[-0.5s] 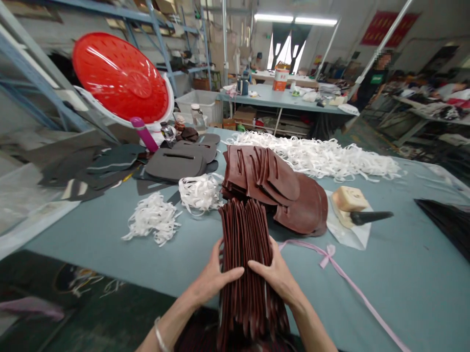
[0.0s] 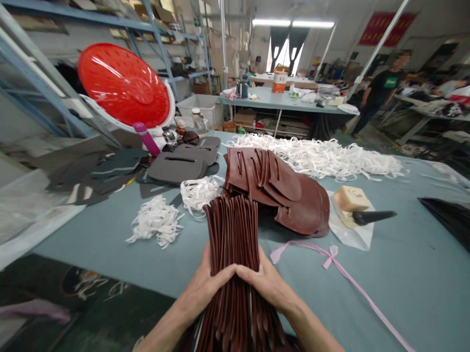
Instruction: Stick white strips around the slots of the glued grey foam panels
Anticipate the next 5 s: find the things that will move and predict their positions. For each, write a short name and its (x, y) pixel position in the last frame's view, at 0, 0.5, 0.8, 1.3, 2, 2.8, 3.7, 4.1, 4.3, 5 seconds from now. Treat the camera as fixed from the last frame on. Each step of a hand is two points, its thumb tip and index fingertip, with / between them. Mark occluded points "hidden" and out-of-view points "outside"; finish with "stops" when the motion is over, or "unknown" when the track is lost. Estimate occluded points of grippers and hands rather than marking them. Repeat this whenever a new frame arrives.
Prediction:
left hand: (231, 261)/(222, 238) (229, 263)/(216, 241) (229, 259)/(210, 240) (229, 256)/(208, 238) (231, 258)/(204, 237) (230, 258)/(204, 237) (232, 257)/(205, 236) (232, 258)/(207, 236) stops
right hand: (240, 265)/(244, 240) (242, 250)/(246, 240) (241, 257)/(245, 243) (253, 260)/(249, 245) (253, 249)/(248, 242) (245, 255)/(244, 244) (241, 264)/(241, 248) (243, 256)/(242, 252) (238, 259)/(242, 251) (239, 251)/(241, 252)

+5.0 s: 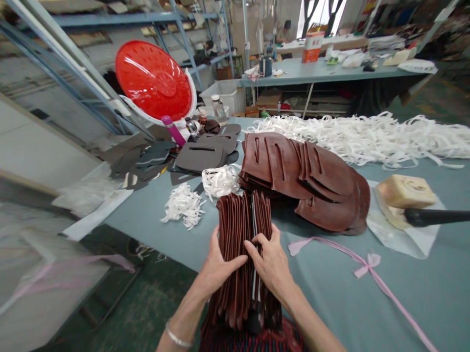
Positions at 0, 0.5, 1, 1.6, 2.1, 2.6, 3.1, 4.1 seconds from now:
left hand: (244, 254)/(221, 225) (242, 254)/(220, 225) (241, 256)/(221, 226) (233, 252)/(219, 227) (232, 256)/(218, 227) (224, 248)/(220, 228) (220, 246)/(220, 229) (219, 252)/(223, 233)
right hand: (250, 243)/(253, 244) (253, 245)/(253, 236) (244, 245)/(248, 239) (243, 243)/(245, 237) (233, 243)/(240, 239) (234, 240)/(237, 239) (237, 246)/(236, 235) (232, 240)/(235, 239)

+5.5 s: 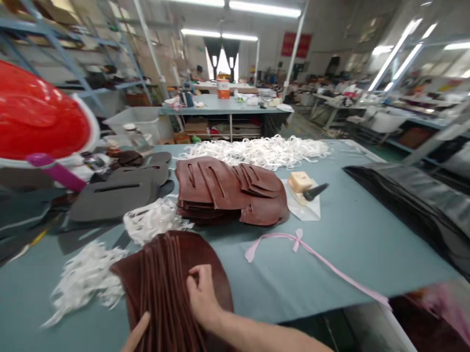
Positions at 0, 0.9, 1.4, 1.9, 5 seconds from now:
stack of brown leather panels: (173, 291) (386, 285) (369, 261) (354, 266) hidden
knotted pink fabric ribbon: (298, 240) (298, 240) (298, 240) (317, 231) hidden
right hand: (192, 280)/(191, 273) (366, 265)/(366, 255) (360, 261)/(354, 254) (398, 278)/(398, 289) (297, 189)/(295, 186)

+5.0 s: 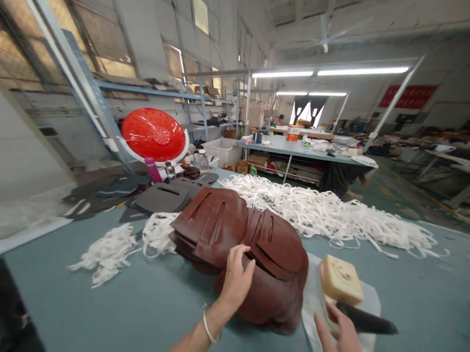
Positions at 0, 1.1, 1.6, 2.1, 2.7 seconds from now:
small bunch of slotted brown leather panels: (217, 220) (217, 220) (222, 220) (211, 210) (254, 252)
left hand: (249, 260)/(249, 248) (243, 243)/(246, 236) (216, 223)/(210, 210) (210, 197)/(206, 202) (249, 232)/(246, 238)
right hand: (306, 297)/(312, 287) (247, 226)/(260, 229) (255, 226)/(260, 228) (270, 247)/(272, 237) (281, 272)/(275, 267)

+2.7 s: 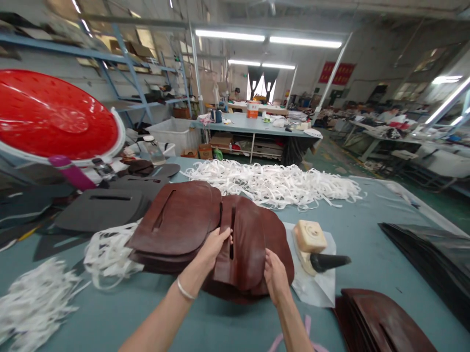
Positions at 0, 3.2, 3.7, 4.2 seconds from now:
stack of brown leather panels: (253, 256) (268, 255) outside outside
left hand: (234, 227)/(231, 233) (252, 249)/(252, 238) outside/(194, 323) outside/(157, 341)

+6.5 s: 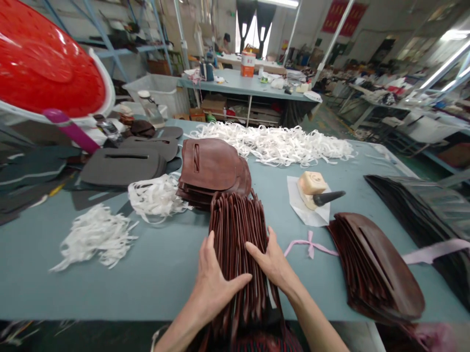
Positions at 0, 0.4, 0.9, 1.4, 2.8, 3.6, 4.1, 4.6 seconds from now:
stack of brown leather panels: (239, 256) (240, 258) (246, 258) (250, 260) stops
left hand: (243, 269)/(212, 232) (234, 258)/(210, 232) (244, 260)/(216, 232) stops
right hand: (250, 242)/(263, 222) (270, 234)/(261, 239) (268, 236)/(263, 230) (265, 262)/(269, 237) (276, 243)/(272, 236) (274, 243)/(269, 237) (268, 244)/(266, 241) (267, 247)/(265, 238)

